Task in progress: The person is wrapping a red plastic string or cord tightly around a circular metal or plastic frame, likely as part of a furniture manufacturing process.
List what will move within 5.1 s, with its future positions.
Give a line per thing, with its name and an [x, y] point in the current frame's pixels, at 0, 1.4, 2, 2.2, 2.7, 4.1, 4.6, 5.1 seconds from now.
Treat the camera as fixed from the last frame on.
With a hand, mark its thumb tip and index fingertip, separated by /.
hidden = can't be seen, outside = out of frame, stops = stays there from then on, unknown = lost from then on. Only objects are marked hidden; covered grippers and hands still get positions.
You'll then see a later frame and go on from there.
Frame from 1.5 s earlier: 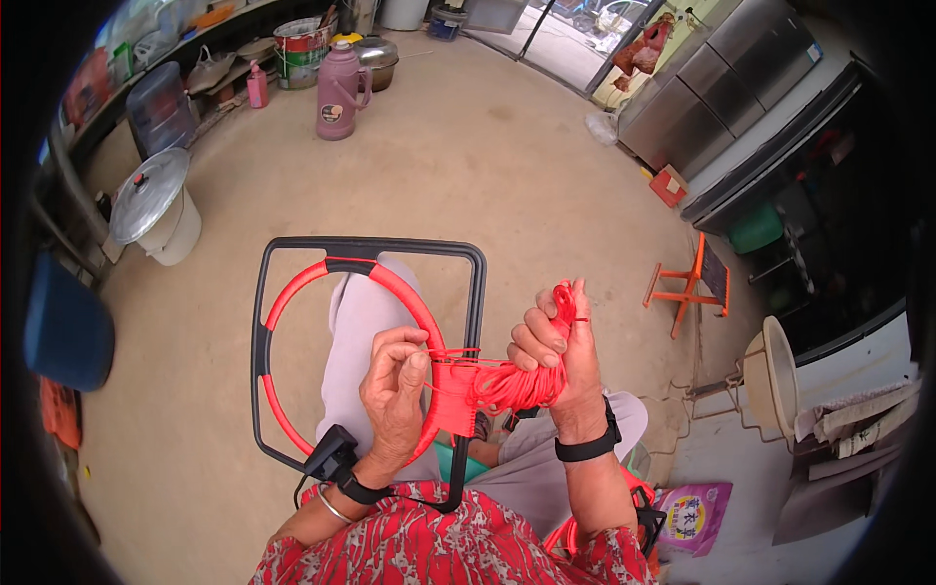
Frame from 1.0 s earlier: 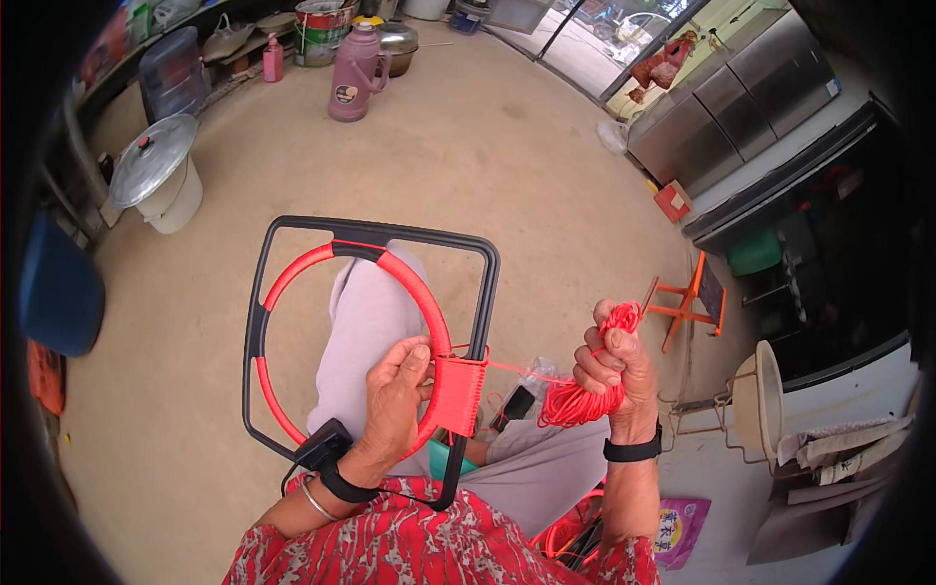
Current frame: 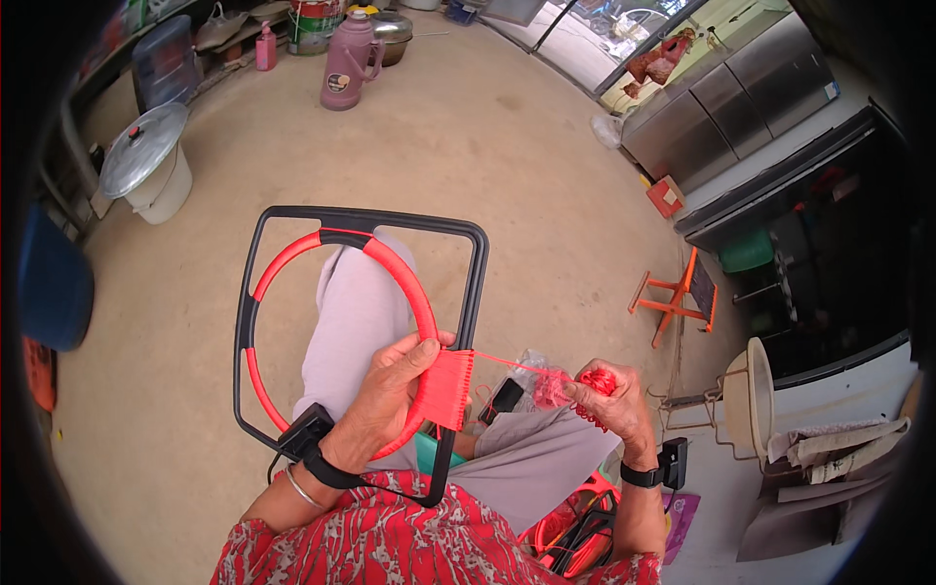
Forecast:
black square frame with red-wrapped ring: [357, 347] [366, 344] [390, 339] [392, 339] [386, 349] [365, 359] stops
bundle of red plastic cord: [594, 393] [580, 410] [564, 467] [563, 469] [555, 482] [503, 414] stops
left hand: [429, 343]/[449, 343] [432, 352]/[438, 355] [469, 387]/[480, 384] [475, 380]/[486, 384] [481, 373]/[493, 391] [429, 384]/[447, 388] [429, 380]/[453, 379] [427, 382]/[449, 377]
right hand: [566, 388]/[579, 393] [563, 396]/[572, 406] [549, 454]/[553, 466] [549, 456]/[555, 468] [543, 476]/[552, 489] [484, 390]/[494, 405] [487, 388]/[492, 401] [484, 386]/[489, 396]

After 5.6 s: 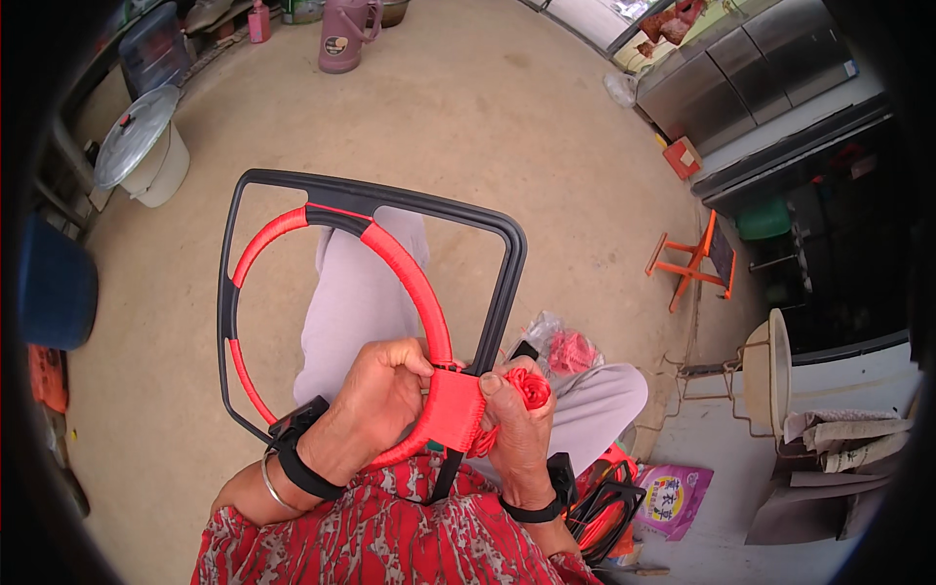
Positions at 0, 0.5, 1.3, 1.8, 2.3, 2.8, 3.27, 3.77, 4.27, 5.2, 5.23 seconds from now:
black square frame with red-wrapped ring: [363, 326] [356, 329] [348, 339] [362, 338] [357, 339] [346, 344] [349, 344] [354, 336] [348, 332] [353, 335] [354, 336]
bundle of red plastic cord: [515, 399] [507, 408] [489, 403] [459, 450] [668, 440] [608, 301] [440, 324] [437, 274] [384, 289] [561, 332] [568, 335]
left hand: [420, 364]/[444, 350] [425, 375]/[443, 365] [439, 359]/[443, 361] [425, 346]/[438, 348] [420, 336]/[436, 339] [420, 337]/[435, 336] [418, 345]/[425, 323] [407, 327]/[421, 316] [412, 337]/[428, 328] [429, 330]/[436, 299] [431, 330]/[439, 299]
right hand: [489, 372]/[496, 381] [486, 383]/[487, 391] [476, 373]/[474, 386] [472, 440]/[454, 415] [699, 434]/[698, 418] [621, 309]/[620, 280] [447, 326]/[439, 313] [542, 329]/[538, 328] [443, 348]/[431, 331] [601, 339]/[590, 311] [617, 342]/[603, 311]

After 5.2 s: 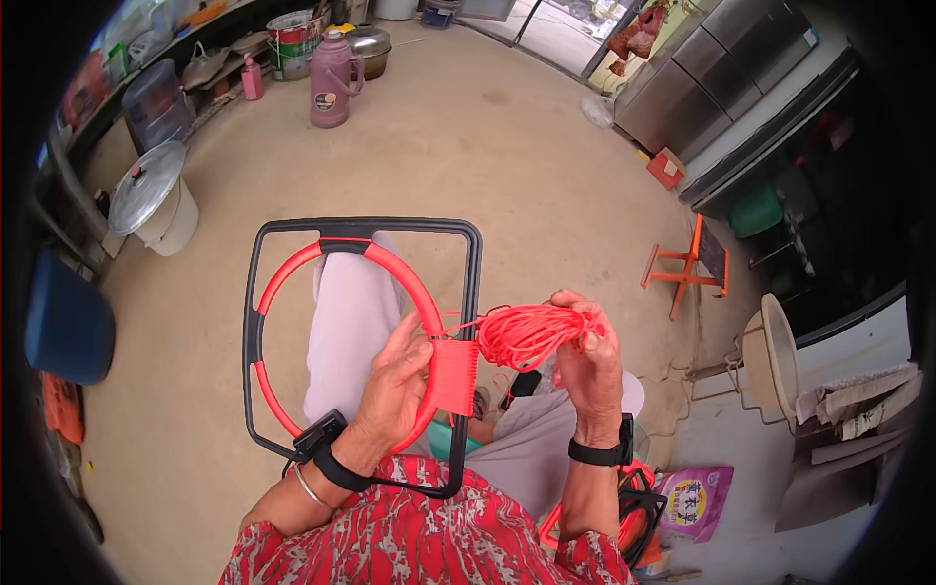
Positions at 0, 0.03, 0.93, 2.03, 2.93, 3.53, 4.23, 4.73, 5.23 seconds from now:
bundle of red plastic cord: [535, 332] [540, 333] [638, 362] [651, 416] [682, 337] [503, 379] [406, 326] stops
left hand: [423, 343]/[429, 318] [425, 342]/[432, 318] [432, 347]/[439, 336] [480, 375]/[472, 346] [465, 373]/[447, 320] [411, 321]/[413, 329] [401, 337]/[405, 348] [395, 333]/[393, 339] [394, 334]/[391, 338]
right hand: [571, 334]/[560, 312] [584, 333]/[571, 310] [621, 358]/[624, 350] [724, 400]/[696, 405] [729, 277]/[696, 314] [513, 381]/[520, 355] [409, 345]/[420, 331] [463, 316]/[459, 305] [433, 319]/[416, 291]

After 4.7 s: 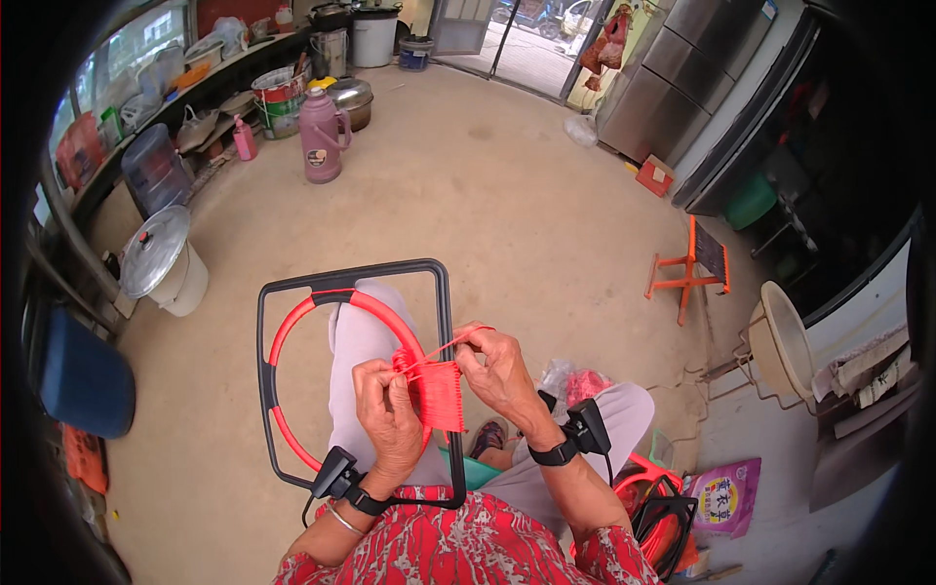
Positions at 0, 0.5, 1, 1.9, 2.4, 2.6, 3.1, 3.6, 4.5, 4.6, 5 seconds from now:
black square frame with red-wrapped ring: [358, 383] [357, 386] [353, 384] [361, 382] [361, 380] [363, 381] [362, 384] [359, 383] [357, 384] [358, 383] [383, 373]
bundle of red plastic cord: [409, 363] [406, 363] [431, 365] [534, 346] [506, 369] [503, 366] [493, 376] [471, 386] [473, 379] [488, 379] [538, 393]
left hand: [398, 374]/[397, 380] [397, 375]/[395, 379] [390, 374]/[395, 376] [424, 393]/[432, 387] [425, 376]/[438, 369] [423, 375]/[437, 371] [426, 387]/[436, 382] [432, 392]/[430, 390] [429, 379]/[438, 386] [428, 382]/[437, 388] [446, 390]/[468, 382]
right hand: [460, 352]/[455, 342] [430, 358]/[410, 334] [442, 365]/[433, 341] [514, 350]/[518, 339] [479, 375]/[484, 362] [475, 374]/[478, 360] [463, 380]/[468, 369] [457, 401]/[456, 382] [455, 384]/[455, 377] [465, 380]/[468, 374] [532, 405]/[531, 396]

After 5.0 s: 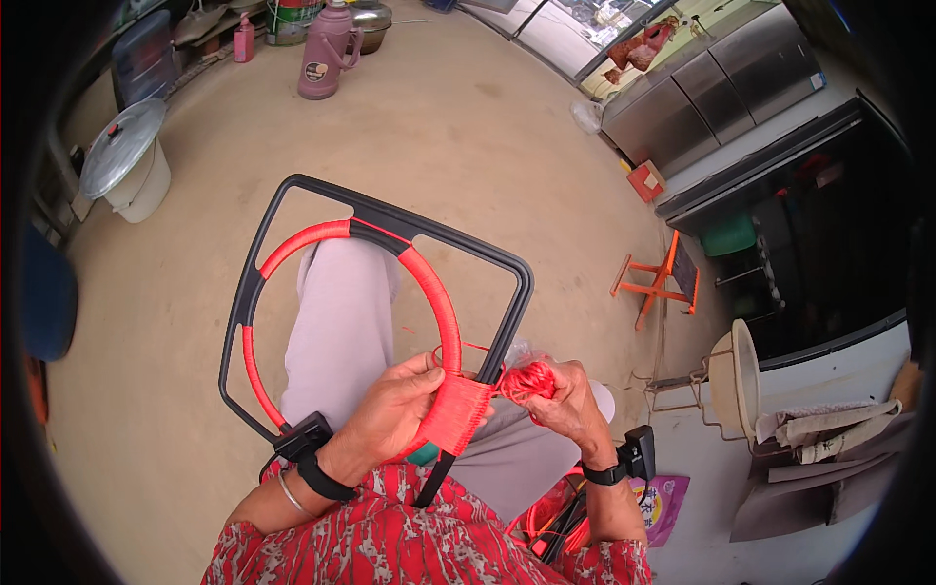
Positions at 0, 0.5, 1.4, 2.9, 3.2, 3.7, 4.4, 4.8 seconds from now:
black square frame with red-wrapped ring: [366, 332] [369, 330] [366, 333] [352, 318] [382, 309] [386, 282] [340, 321] [342, 340]
bundle of red plastic cord: [528, 383] [545, 395] [580, 400] [547, 380] [614, 395] [598, 367] [614, 380] [551, 342]
left hand: [437, 366]/[459, 359] [433, 376]/[464, 358] [422, 371]/[460, 375] [422, 353]/[427, 369] [439, 348]/[440, 359] [438, 348]/[434, 356] [402, 325]/[406, 337] [393, 336]/[411, 343]
right hand: [520, 394]/[520, 385] [537, 403]/[537, 395] [570, 405]/[577, 403] [538, 386]/[545, 377] [624, 377]/[612, 370] [623, 354]/[612, 354] [630, 359]/[620, 356] [560, 336]/[551, 313]

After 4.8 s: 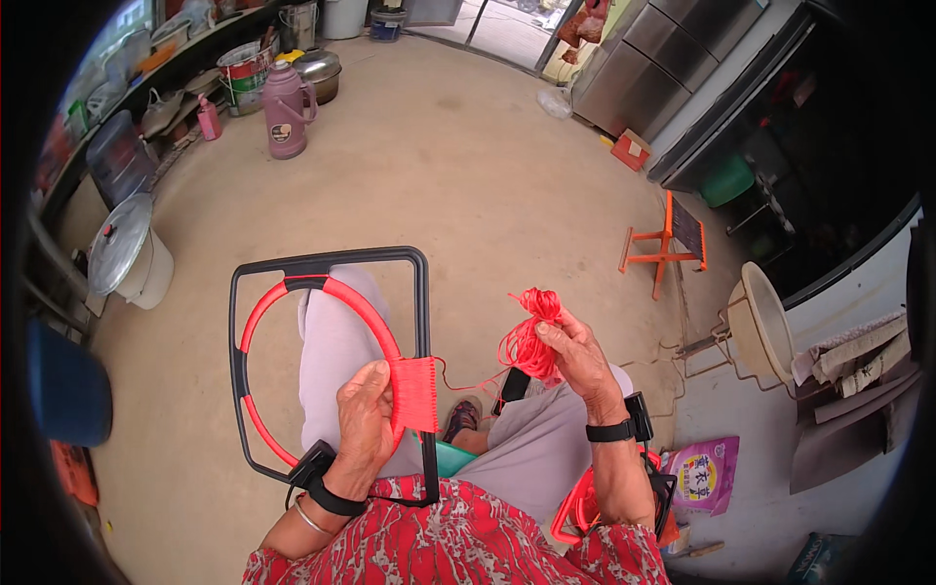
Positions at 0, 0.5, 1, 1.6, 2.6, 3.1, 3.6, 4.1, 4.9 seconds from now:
bundle of red plastic cord: [534, 335] [400, 339] [383, 320] [393, 348] [527, 337] [494, 356] [472, 353] [467, 354] [474, 364]
left hand: [377, 361]/[395, 364] [371, 363]/[376, 341] [363, 360]/[382, 354] [402, 382]/[423, 396] [396, 360]/[408, 359] [384, 359]/[391, 329] [390, 363]/[394, 357] [398, 362]/[401, 355] [397, 389]/[400, 381]
right hand: [539, 327]/[529, 306] [393, 350]/[381, 342] [442, 349]/[439, 342] [426, 398]/[415, 382] [565, 328]/[541, 310] [485, 341]/[473, 322] [445, 354]/[451, 353] [436, 358]/[446, 363] [429, 380]/[450, 389]

